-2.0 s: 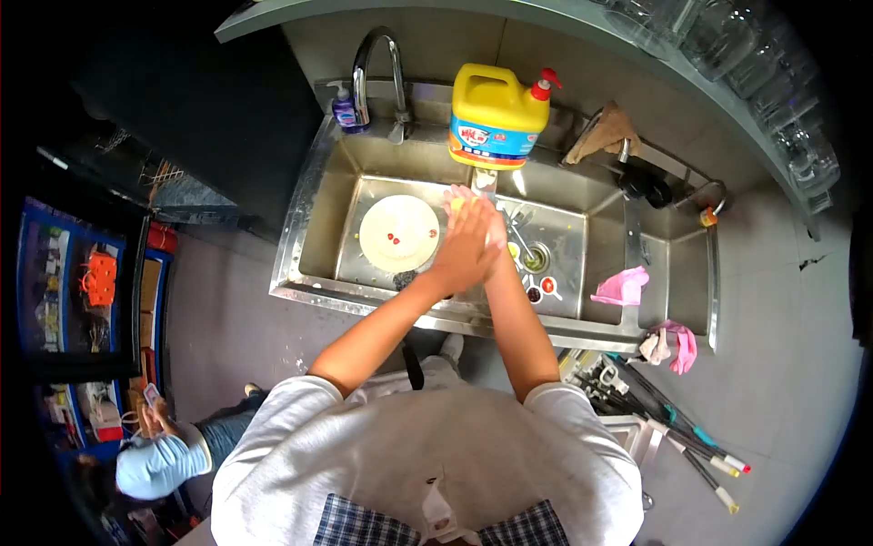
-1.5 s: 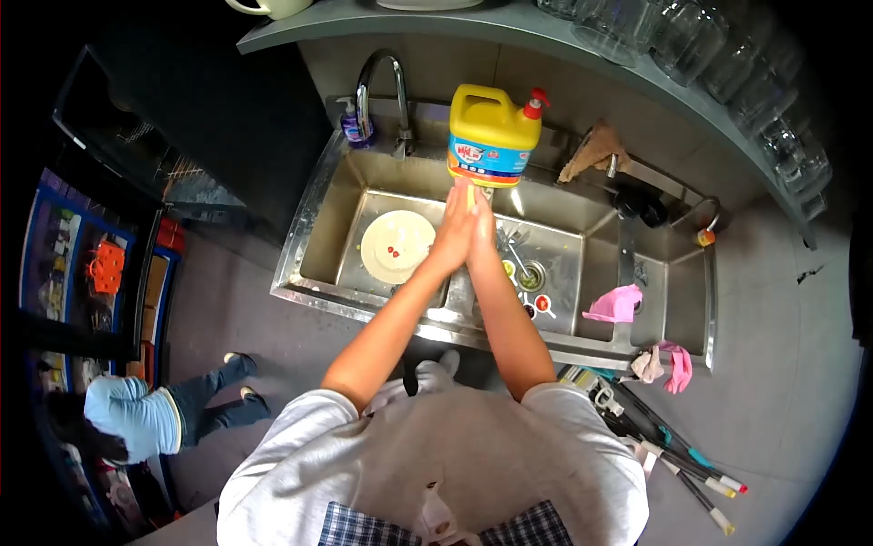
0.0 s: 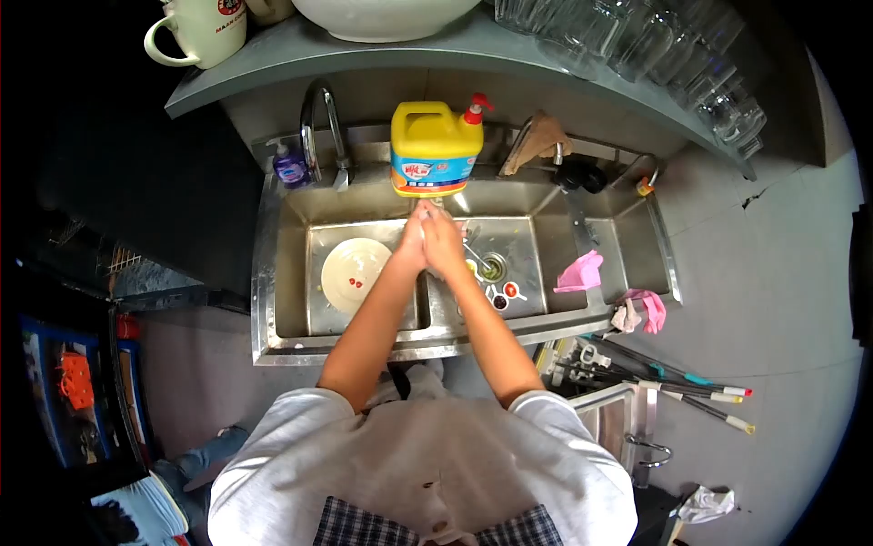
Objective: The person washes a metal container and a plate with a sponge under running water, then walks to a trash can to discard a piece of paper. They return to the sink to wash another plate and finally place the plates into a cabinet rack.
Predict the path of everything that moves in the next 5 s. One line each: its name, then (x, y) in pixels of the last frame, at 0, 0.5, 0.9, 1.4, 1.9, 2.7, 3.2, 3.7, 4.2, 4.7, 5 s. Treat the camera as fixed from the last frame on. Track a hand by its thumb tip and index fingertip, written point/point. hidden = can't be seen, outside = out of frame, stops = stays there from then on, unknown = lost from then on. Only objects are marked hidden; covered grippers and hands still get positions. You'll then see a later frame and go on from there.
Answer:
yellow and green sponge: hidden (416, 205) (419, 233) (423, 266) (419, 281) (412, 301) (412, 304) (420, 298) (417, 293) (401, 298) (370, 300)
small red food scraps: (356, 283) (356, 283) (356, 283) (356, 283) (356, 283) hidden hidden (327, 264) (264, 320) hidden hidden
left hand: (422, 201)/(453, 209) (406, 197)/(420, 195) (428, 209)/(445, 207) (411, 227)/(422, 228) (387, 241)/(400, 245) (361, 284)/(355, 281) (361, 289)/(363, 289) (314, 257)/(328, 249) (259, 299)/(264, 310) (244, 327)/(253, 333) (256, 378)/(268, 389)
right hand: (423, 219)/(425, 204) (402, 235)/(409, 204) (430, 202)/(439, 179) (432, 221)/(417, 220) (390, 257)/(386, 252) (418, 272)/(414, 271) (416, 276)/(411, 275) (414, 266)/(405, 268) (405, 261)/(396, 267) (388, 267)/(380, 275) (354, 271)/(347, 280)

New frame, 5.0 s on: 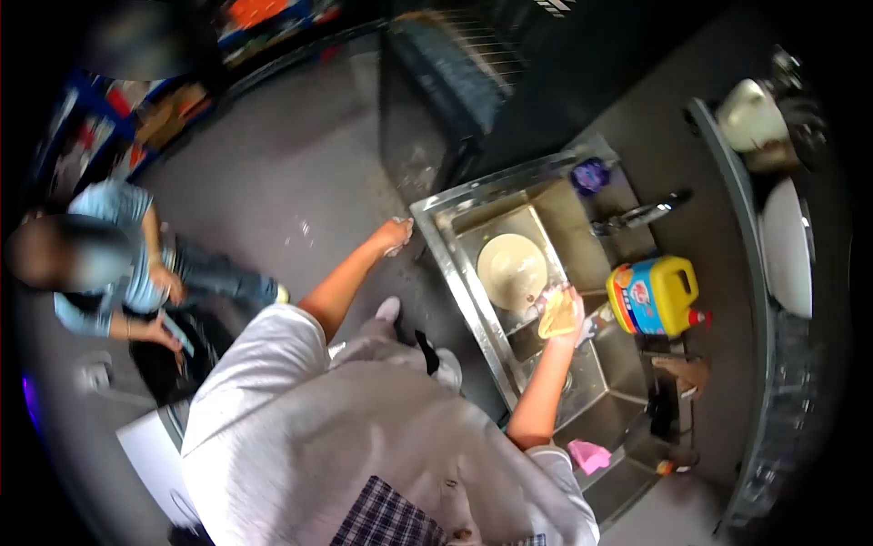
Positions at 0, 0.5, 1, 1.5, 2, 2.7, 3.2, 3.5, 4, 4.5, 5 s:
yellow and green sponge: (557, 314) (442, 289) (436, 291) (501, 299) (415, 283) (213, 259) (205, 254) (206, 253) (203, 255) (223, 268) (458, 338)
left hand: (413, 218)/(407, 235) (279, 367)/(286, 370) (264, 391)/(267, 397) (261, 360)/(267, 369) (164, 371)/(165, 369) (111, 359)/(118, 363) (114, 363)/(122, 366) (129, 367)/(132, 366) (135, 371)/(131, 371) (136, 370)/(137, 372) (300, 247)/(299, 251)
right hand: (575, 290)/(567, 287) (433, 256)/(426, 263) (426, 257)/(423, 268) (501, 267)/(497, 276) (402, 255)/(398, 267) (206, 238)/(202, 244) (201, 234)/(197, 240) (201, 234)/(197, 240) (198, 234)/(194, 240) (213, 242)/(208, 251) (474, 311)/(465, 309)

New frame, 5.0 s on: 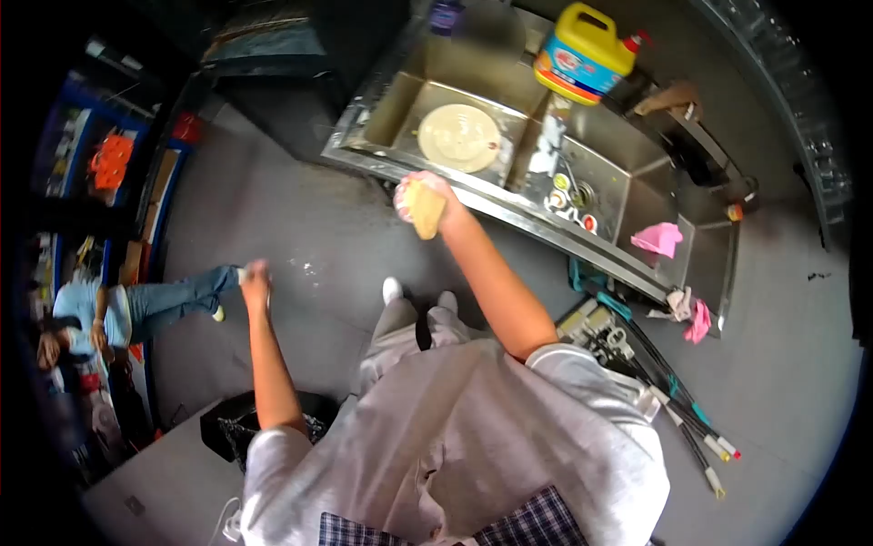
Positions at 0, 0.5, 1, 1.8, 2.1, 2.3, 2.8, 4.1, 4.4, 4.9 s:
yellow and green sponge: (424, 209) (523, 155) (519, 127) (500, 67) (500, 64) (498, 65) (483, 100) hidden (553, 143) (521, 130)
cream plate with red logo: (458, 138) (458, 138) (456, 147) (473, 123) (472, 119) (465, 119) (456, 97) (504, 124) (533, 145) (540, 153)
left hand: (260, 261)/(263, 264) (448, 126)/(444, 132) (429, 164)/(425, 161) (453, 126)/(458, 132) (459, 121)/(459, 127) (452, 120)/(450, 123) (443, 106)/(442, 106) (478, 128)/(479, 122) (505, 149)/(506, 143) (510, 149)/(511, 146)
right hand: (416, 175)/(407, 181) (528, 131)/(521, 135) (522, 104)/(520, 104) (494, 39)/(498, 37) (494, 38)/(500, 32) (492, 39)/(500, 31) (482, 81)/(489, 82) (515, 129)/(526, 104) (547, 152)/(561, 131) (520, 143)/(532, 115)

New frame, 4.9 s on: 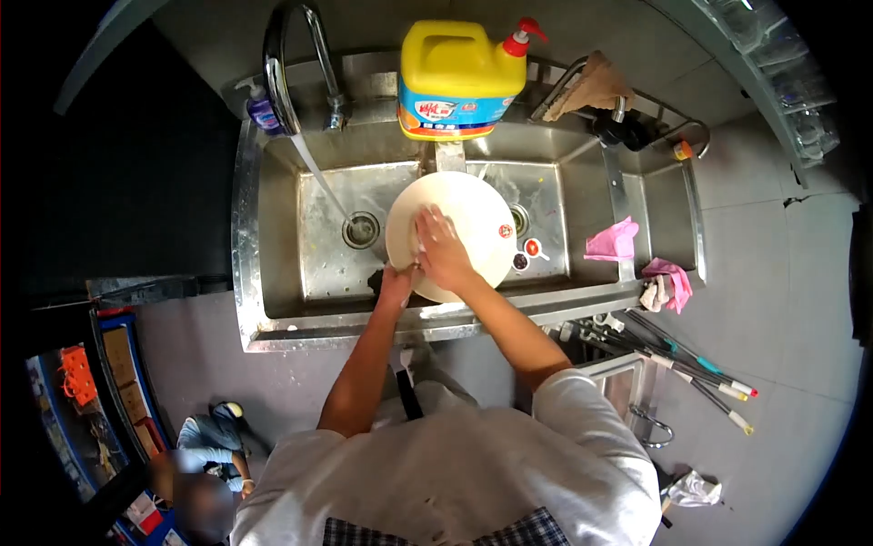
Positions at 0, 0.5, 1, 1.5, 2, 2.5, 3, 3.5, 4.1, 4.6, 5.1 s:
yellow and green sponge: (419, 242) (430, 252) (453, 279) (461, 263) (433, 232) (405, 201) (466, 206) (472, 202) (424, 222) (430, 233) (447, 241)
left hand: (417, 259)/(416, 250) (422, 256)/(416, 246) (425, 251)/(410, 239) (427, 248)/(410, 232) (419, 244)/(409, 231) (401, 231)/(407, 228) (403, 223)/(415, 225) (415, 222)/(410, 218) (415, 224)/(403, 213) stops
right hand: (425, 255)/(423, 215) (436, 265)/(434, 227) (460, 298)/(455, 261) (462, 279)/(467, 242) (425, 225)/(430, 188) (406, 217)/(410, 180) (460, 216)/(473, 185) (466, 213)/(480, 183) (426, 240)/(428, 203) (432, 254)/(434, 216) (450, 260)/(449, 226)

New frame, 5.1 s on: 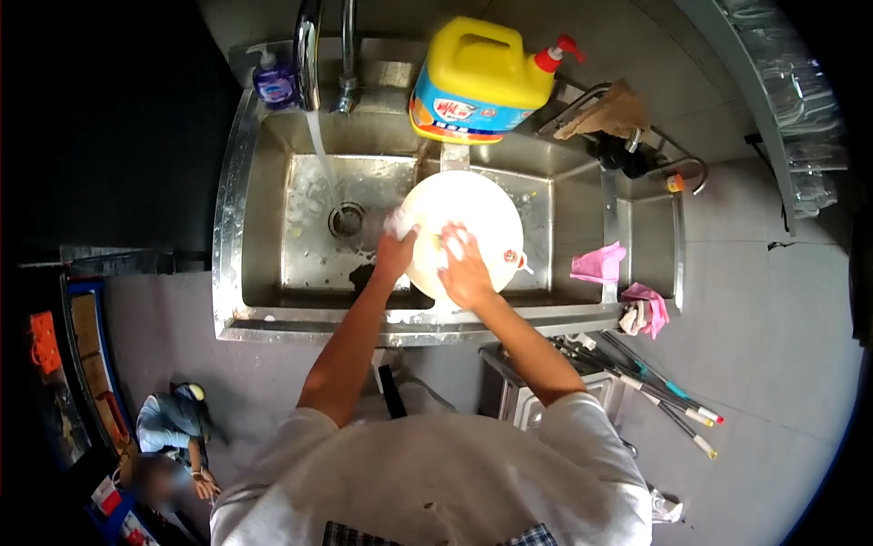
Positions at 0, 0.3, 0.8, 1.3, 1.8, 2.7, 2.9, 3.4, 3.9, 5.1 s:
yellow and green sponge: (445, 246) (431, 220) (454, 216) (477, 212) (411, 211) (428, 243) (432, 250) (431, 258) (521, 238) (467, 263)
cream plate with red logo: (460, 236) (459, 235) (457, 236) (454, 237) (458, 238) (455, 240) (455, 242) (455, 241) (449, 241) (416, 236)
left hand: (418, 229)/(403, 209) (417, 226)/(400, 205) (413, 228)/(398, 207) (407, 229)/(398, 211) (390, 218)/(411, 220) (417, 234)/(401, 208) (408, 225)/(399, 209) (399, 230)/(393, 215) (409, 240)/(409, 227) (394, 203)/(383, 211)
right hand: (446, 266)/(449, 231) (430, 240)/(439, 204) (426, 209)/(446, 176) (465, 227)/(483, 195) (407, 232)/(426, 195) (447, 201)/(471, 174) (433, 262)/(446, 227) (430, 276)/(439, 240) (514, 245)/(527, 225) (457, 231)/(459, 215)

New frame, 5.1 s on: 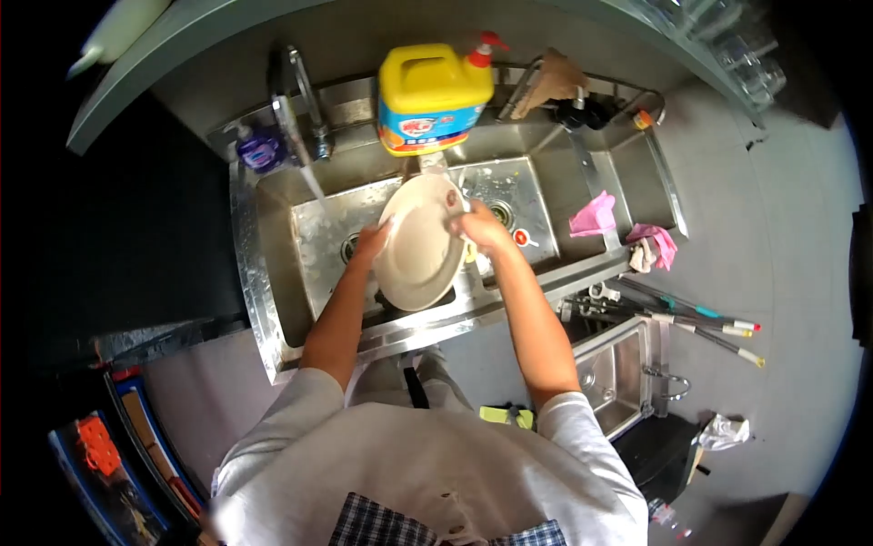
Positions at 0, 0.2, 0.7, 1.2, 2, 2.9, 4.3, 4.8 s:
yellow and green sponge: (469, 250) (436, 251) (380, 259) (388, 244) (400, 224) (411, 236) (432, 275) (409, 265)
cream plate with red logo: (420, 242) (386, 234) (345, 230) (335, 228) (325, 229) (331, 259) (317, 228) (317, 245)
left hand: (393, 220)/(386, 231) (354, 225)/(352, 214) (341, 224)/(335, 204) (317, 226)/(301, 208) (311, 258)/(305, 248) (312, 285)/(306, 273) (336, 263)/(327, 250) (310, 274)/(301, 269)
right hand: (452, 225)/(450, 213) (422, 229)/(417, 215) (371, 232)/(373, 222) (362, 231)/(365, 222) (398, 212)/(397, 209) (410, 239)/(411, 230) (435, 261)/(429, 258) (410, 255)/(405, 250)

